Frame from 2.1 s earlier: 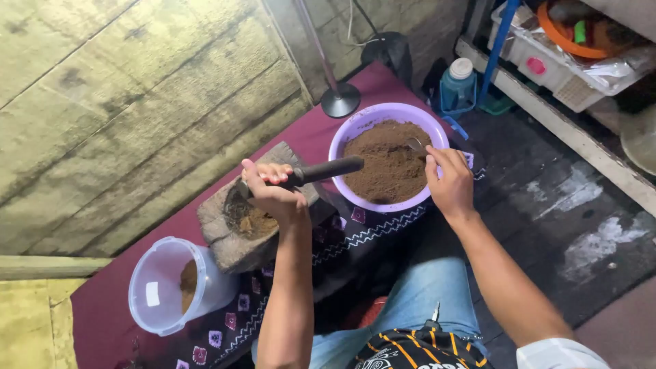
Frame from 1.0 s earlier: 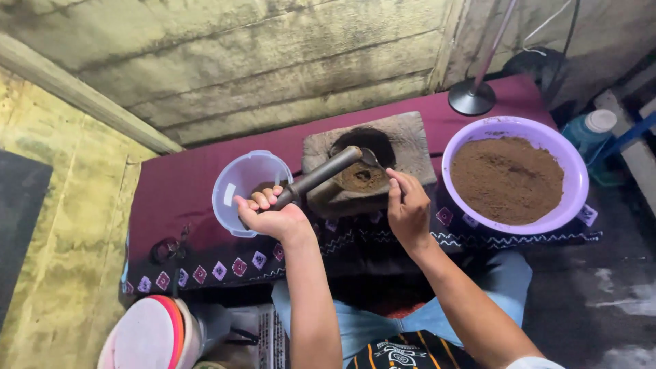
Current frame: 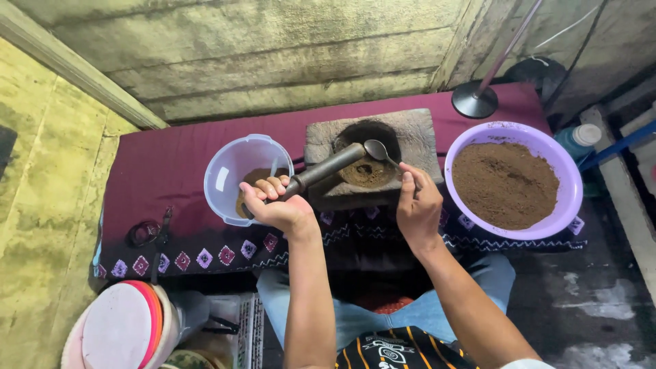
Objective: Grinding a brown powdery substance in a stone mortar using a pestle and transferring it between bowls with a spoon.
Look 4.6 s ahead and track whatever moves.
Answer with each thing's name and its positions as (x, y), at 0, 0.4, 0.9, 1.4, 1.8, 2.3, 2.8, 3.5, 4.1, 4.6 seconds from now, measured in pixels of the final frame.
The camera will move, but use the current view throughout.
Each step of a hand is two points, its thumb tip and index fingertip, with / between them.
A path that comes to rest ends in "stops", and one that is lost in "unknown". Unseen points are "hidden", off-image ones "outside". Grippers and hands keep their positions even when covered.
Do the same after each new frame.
dark cylindrical pestle: (311, 176) (309, 177) (310, 174) (311, 176) (310, 175) (314, 177) (323, 172) (315, 216) (341, 232) (348, 229)
dark metal spoon: (383, 155) (374, 157) (382, 158) (375, 157) (383, 158) (378, 159) (384, 159) (392, 161) (374, 179) (374, 179)
left hand: (241, 186)/(261, 202) (243, 189)/(262, 203) (240, 189)/(261, 200) (240, 191)/(260, 204) (235, 189)/(254, 204) (257, 176)/(270, 195) (264, 172)/(276, 191) (242, 227)/(256, 243) (282, 224)/(294, 240) (329, 225)/(316, 223)
right hand: (409, 173)/(400, 166) (392, 169)/(384, 164) (408, 170)/(397, 166) (390, 165)/(383, 161) (409, 169)/(398, 165) (399, 166)/(390, 162) (407, 166)/(396, 164) (411, 167)/(402, 160) (356, 236)/(357, 217) (375, 238)/(377, 230)

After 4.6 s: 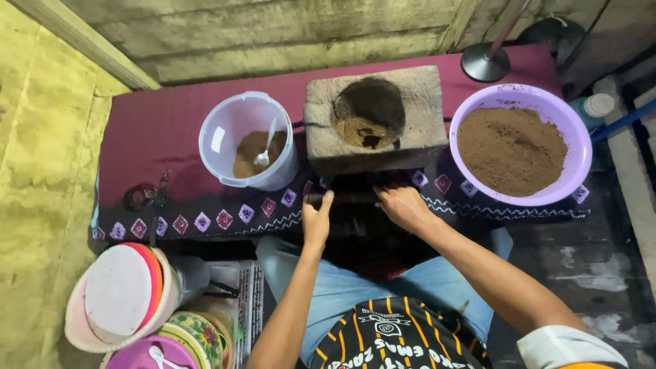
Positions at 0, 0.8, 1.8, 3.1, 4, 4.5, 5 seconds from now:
dark metal spoon: (380, 142) (380, 142) (366, 129) (380, 127) (368, 132) (378, 128) (372, 137)
left hand: (332, 190)/(318, 189) (354, 208)/(351, 196) (331, 94)/(335, 81) (329, 97)/(336, 79) stops
right hand: (377, 206)/(380, 198) (392, 157)/(401, 138) (387, 124)/(383, 122) (403, 126)/(395, 123) (389, 126)/(391, 125) (400, 125)/(393, 118) (391, 128)/(390, 125)

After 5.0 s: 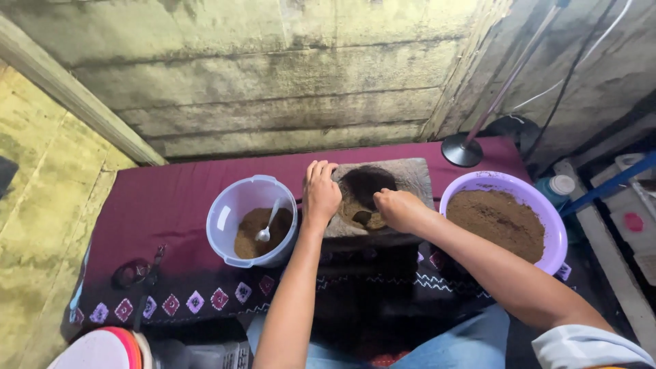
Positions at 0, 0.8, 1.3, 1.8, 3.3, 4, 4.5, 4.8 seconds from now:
dark metal spoon: (368, 215) (371, 204) (363, 214) (364, 215) (376, 203) (367, 195) (371, 197) (376, 201)
right hand: (385, 208)/(385, 205) (387, 210)/(386, 200) (381, 209)/(378, 206) (383, 211)/(383, 212) (392, 195)/(390, 192) (387, 192)/(383, 191) (394, 198)/(393, 195) (387, 199)/(385, 192)

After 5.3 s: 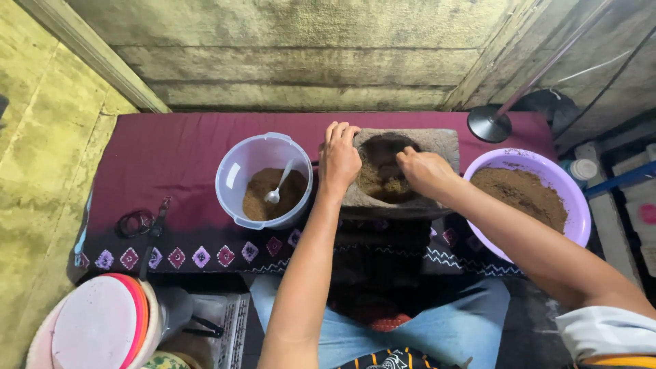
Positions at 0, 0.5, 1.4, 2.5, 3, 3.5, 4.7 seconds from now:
dark metal spoon: (392, 172) (395, 160) (390, 188) (386, 178) (378, 191) (376, 181) (396, 172)
right hand: (411, 169)/(408, 166) (415, 167)/(415, 162) (401, 176)/(398, 174) (399, 180)/(391, 174) (396, 200)/(386, 195) (396, 200)/(386, 192) (411, 178)/(409, 178)

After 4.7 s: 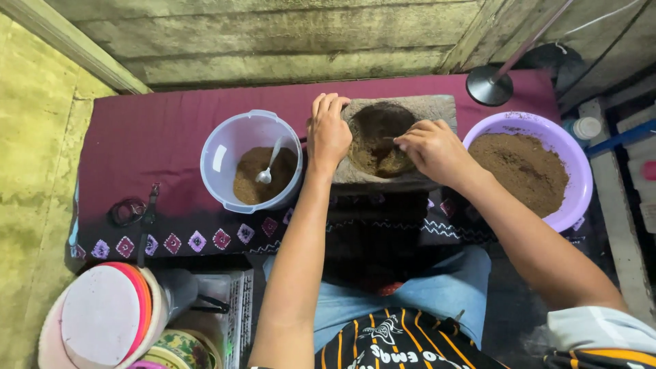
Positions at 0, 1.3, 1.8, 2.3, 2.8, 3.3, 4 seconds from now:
dark metal spoon: (388, 141) (399, 142) (390, 145) (377, 163) (388, 130) (383, 160) (376, 158)
right hand: (404, 147)/(402, 147) (412, 145)/(408, 142) (412, 153)/(404, 150) (395, 165)/(388, 164) (407, 143)/(399, 143) (402, 159)/(397, 158) (400, 161)/(392, 159)

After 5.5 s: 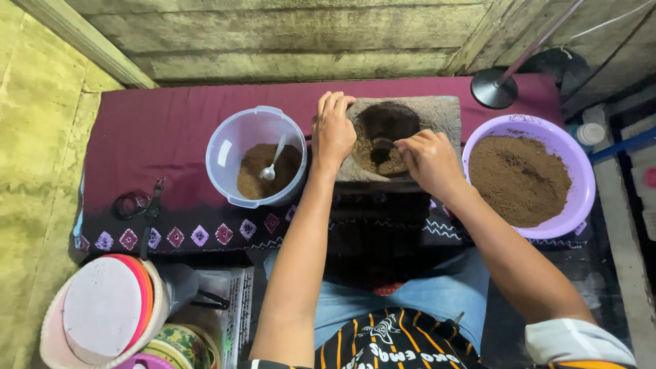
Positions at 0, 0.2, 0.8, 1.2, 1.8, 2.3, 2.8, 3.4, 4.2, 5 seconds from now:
dark metal spoon: (385, 145) (398, 151) (394, 136) (385, 158) (380, 148) (381, 152) (385, 129) (387, 140) (403, 139) (366, 144)
right hand: (406, 152)/(400, 151) (410, 153)/(407, 150) (409, 145)/(403, 144) (402, 159)/(395, 156) (401, 155)/(396, 151) (405, 156)/(397, 153) (403, 141)/(398, 141) (412, 147)/(407, 147) (424, 144)/(422, 144) (383, 158)/(377, 154)

